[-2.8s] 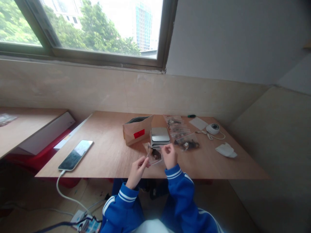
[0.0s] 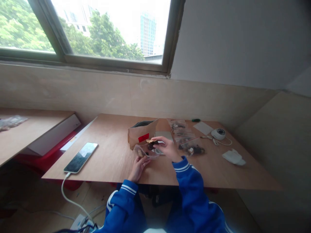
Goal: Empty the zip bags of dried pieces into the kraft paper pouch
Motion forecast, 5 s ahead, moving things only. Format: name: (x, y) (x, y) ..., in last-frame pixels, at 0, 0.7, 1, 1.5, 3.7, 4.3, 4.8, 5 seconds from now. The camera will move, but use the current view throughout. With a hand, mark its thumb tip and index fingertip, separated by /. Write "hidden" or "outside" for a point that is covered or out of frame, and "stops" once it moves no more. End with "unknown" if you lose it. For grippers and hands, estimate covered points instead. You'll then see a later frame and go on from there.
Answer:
handful of dark and tan dried pieces: (152, 143) (145, 124) (146, 124) (144, 125) hidden hidden hidden hidden
pinch of tan dried pieces: hidden hidden hidden hidden hidden hidden (148, 144) (146, 133)
left hand: (146, 156)/(146, 154) (146, 156)/(146, 155) (146, 157)/(146, 155) (146, 157)/(145, 155) (142, 154)/(143, 154) (140, 153)/(141, 153) stops
right hand: (154, 145)/(152, 139) (146, 126)/(141, 122) (148, 127)/(145, 124) (149, 127)/(147, 125) (146, 158)/(143, 155) (149, 154)/(146, 152) (148, 146)/(147, 144) (146, 136)/(146, 133)

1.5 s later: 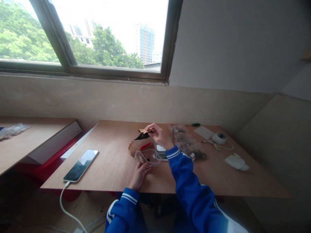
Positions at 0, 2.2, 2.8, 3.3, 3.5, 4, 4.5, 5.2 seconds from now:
pinch of tan dried pieces: hidden hidden hidden (149, 150) (146, 139) (143, 130) hidden hidden
left hand: (146, 163)/(146, 162) (143, 161)/(144, 161) (141, 160)/(142, 160) (140, 159)/(143, 156) (140, 160)/(143, 157) (140, 160)/(143, 158) (140, 159)/(143, 157) (138, 159)/(143, 156)
right hand: (149, 133)/(148, 131) (147, 164)/(144, 161) (149, 160)/(147, 159) (148, 153)/(148, 150) (146, 142)/(147, 139) (144, 132)/(143, 131) (145, 132)/(144, 131) (152, 155)/(146, 157)

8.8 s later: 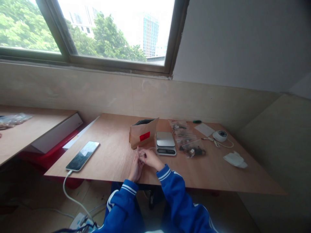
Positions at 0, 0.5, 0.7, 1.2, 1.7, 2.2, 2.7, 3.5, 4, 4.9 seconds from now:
clear zip bag with red seal: (141, 155) (142, 155) (142, 153) (146, 153) (145, 153) (146, 154) (147, 154) (141, 162) (141, 161) (119, 151)
pinch of brown dried pieces: hidden (147, 151) (149, 148) (147, 116) hidden hidden hidden hidden hidden hidden
left hand: (139, 153)/(138, 147) (137, 153)/(139, 147) (138, 152)/(142, 148) (138, 153)/(143, 150) (138, 152)/(143, 149) (138, 152)/(143, 149) (138, 154)/(141, 150) (127, 151)/(126, 146) (137, 159)/(137, 156) (117, 148)/(114, 143)
right hand: (138, 156)/(137, 156) (141, 153)/(140, 151) (146, 151)/(145, 147) (148, 119)/(146, 116) (144, 126)/(139, 122) (151, 126)/(147, 121) (153, 153)/(151, 151) (147, 157)/(146, 162) (149, 158)/(147, 162) (195, 149)/(195, 147)

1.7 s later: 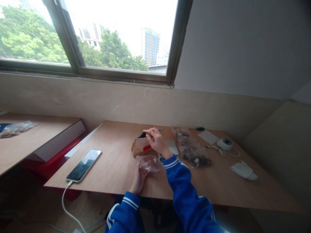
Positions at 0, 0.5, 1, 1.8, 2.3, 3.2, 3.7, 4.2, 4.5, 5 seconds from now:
clear zip bag with red seal: (149, 163) (149, 163) (151, 163) (144, 172) (144, 171) (121, 160) stops
clear zip bag with red seal: (199, 161) (199, 161) (199, 161) (199, 161) (199, 161) (200, 158) (174, 163) (153, 179) (147, 174) (147, 172)
left hand: (141, 161)/(146, 158) (141, 162)/(146, 158) (141, 163)/(144, 159) (130, 160)/(129, 154) (140, 169)/(140, 166) (119, 157)/(117, 151) (127, 158)/(127, 156) unknown
right hand: (148, 135)/(143, 131) (155, 135)/(150, 130) (156, 163)/(155, 161) (150, 168)/(150, 172) (152, 168)/(150, 172) (200, 158)/(199, 156) (181, 161)/(176, 158) (157, 176)/(149, 174) (152, 183)/(148, 174) (153, 175)/(153, 177)

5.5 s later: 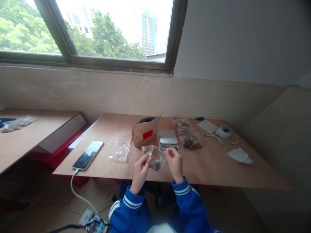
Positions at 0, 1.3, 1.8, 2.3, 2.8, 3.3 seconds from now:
clear zip bag with red seal: (155, 158) (149, 147) (153, 148) stops
pinch of brown dried pieces: hidden hidden hidden hidden (160, 140) (154, 114)
left hand: (152, 158)/(150, 165) (149, 150)/(150, 147) (148, 150)/(150, 150) (148, 150)/(149, 152) (146, 150)/(146, 152) (147, 150)/(147, 152)
right hand: (165, 150)/(164, 152) (151, 150)/(147, 140) (152, 150)/(149, 145) (150, 149)/(150, 146) (159, 142)/(158, 138) (154, 117)/(153, 112)

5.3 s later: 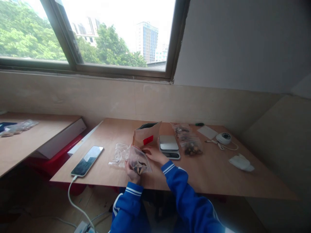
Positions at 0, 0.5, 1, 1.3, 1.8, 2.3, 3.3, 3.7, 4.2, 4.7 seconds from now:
clear zip bag with red seal: (139, 161) (140, 160) (141, 160) (142, 160) (142, 160) (143, 160) (143, 159) (143, 159) (144, 160) (146, 160)
pinch of brown dried pieces: hidden hidden hidden hidden (149, 164) (152, 163) (146, 126) hidden hidden hidden
left hand: (128, 161)/(130, 162) (129, 160)/(130, 161) (131, 159)/(132, 161) (132, 158)/(132, 159) (134, 157)/(134, 157) (134, 157)/(135, 156) (131, 157)/(133, 157) (132, 157)/(133, 157) (135, 157)/(136, 156) (136, 156)/(137, 155)
right hand: (146, 152)/(142, 152) (145, 146)/(141, 146) (156, 132)/(149, 130) (148, 157)/(143, 159) (144, 171)/(139, 165) (144, 169)/(143, 165) (147, 127)/(144, 126) (155, 132)/(149, 130) (146, 162)/(144, 159) (141, 166)/(139, 162)

